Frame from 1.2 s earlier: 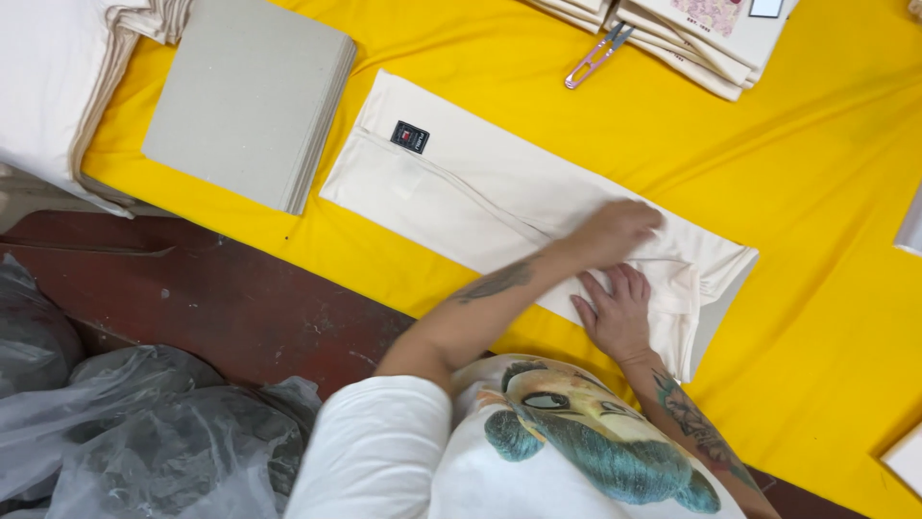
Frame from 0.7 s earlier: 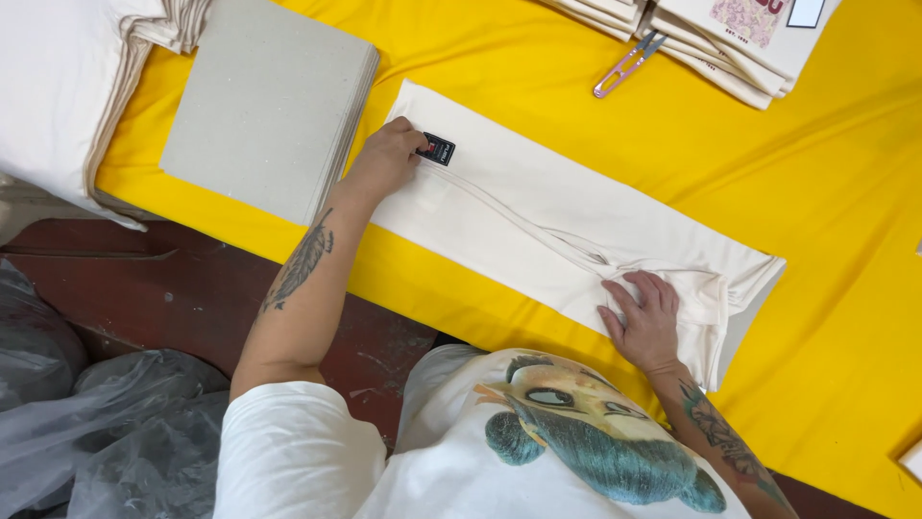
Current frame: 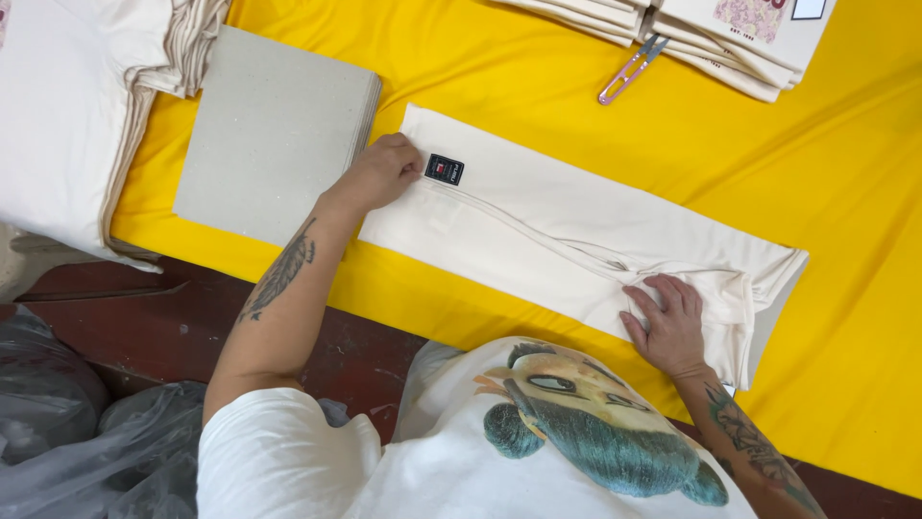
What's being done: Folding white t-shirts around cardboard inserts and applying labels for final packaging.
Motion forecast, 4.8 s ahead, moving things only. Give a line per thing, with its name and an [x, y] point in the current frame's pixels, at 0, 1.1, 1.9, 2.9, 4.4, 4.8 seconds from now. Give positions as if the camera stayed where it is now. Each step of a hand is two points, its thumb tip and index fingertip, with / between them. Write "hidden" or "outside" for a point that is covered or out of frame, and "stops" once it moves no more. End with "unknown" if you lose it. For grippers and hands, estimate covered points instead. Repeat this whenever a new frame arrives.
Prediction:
pink thread snips: [631, 71] [631, 71] [631, 71] [560, 68] [390, 31] [403, 11]
left hand: [413, 173]/[415, 172] [408, 150]/[412, 152] [414, 141]/[416, 145] [551, 99]/[556, 80] [404, 68]/[358, 5] [414, 196]/[391, 152]
right hand: [622, 314]/[626, 288] [621, 312]/[625, 288] [621, 313]/[626, 289] [516, 228]/[514, 221] [424, 326]/[406, 306] [619, 323]/[642, 293]

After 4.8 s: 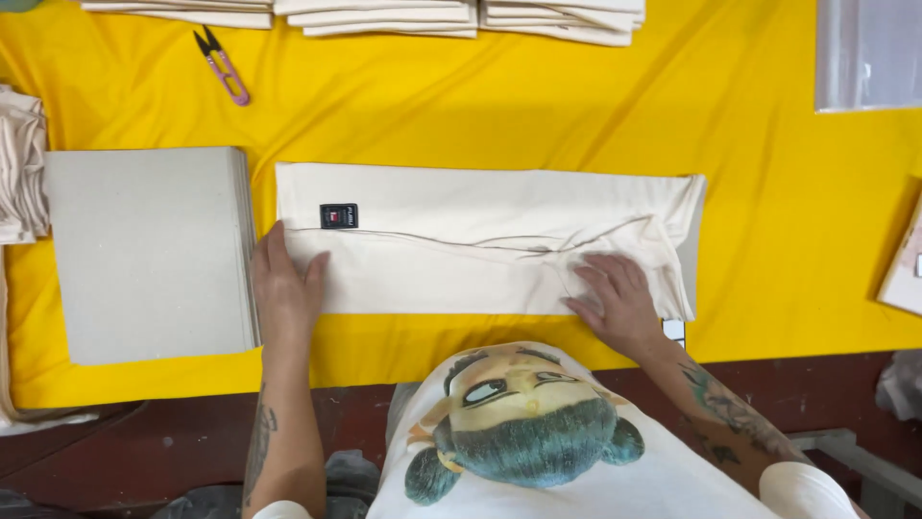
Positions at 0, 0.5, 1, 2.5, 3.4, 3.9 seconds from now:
white t-shirt with black label: [483, 239] [515, 248] [650, 238] [666, 244] [689, 257] [686, 251]
left hand: [319, 251]/[275, 219] [353, 249]/[334, 222] [820, 248]/[782, 210] [639, 279]/[634, 232] [650, 287]/[651, 240] [568, 250]/[535, 211]
right hand: [561, 301]/[570, 266] [553, 341]/[563, 283] [567, 336]/[568, 297] [760, 280]/[762, 290] [721, 276]/[756, 248] [712, 241]/[738, 209]

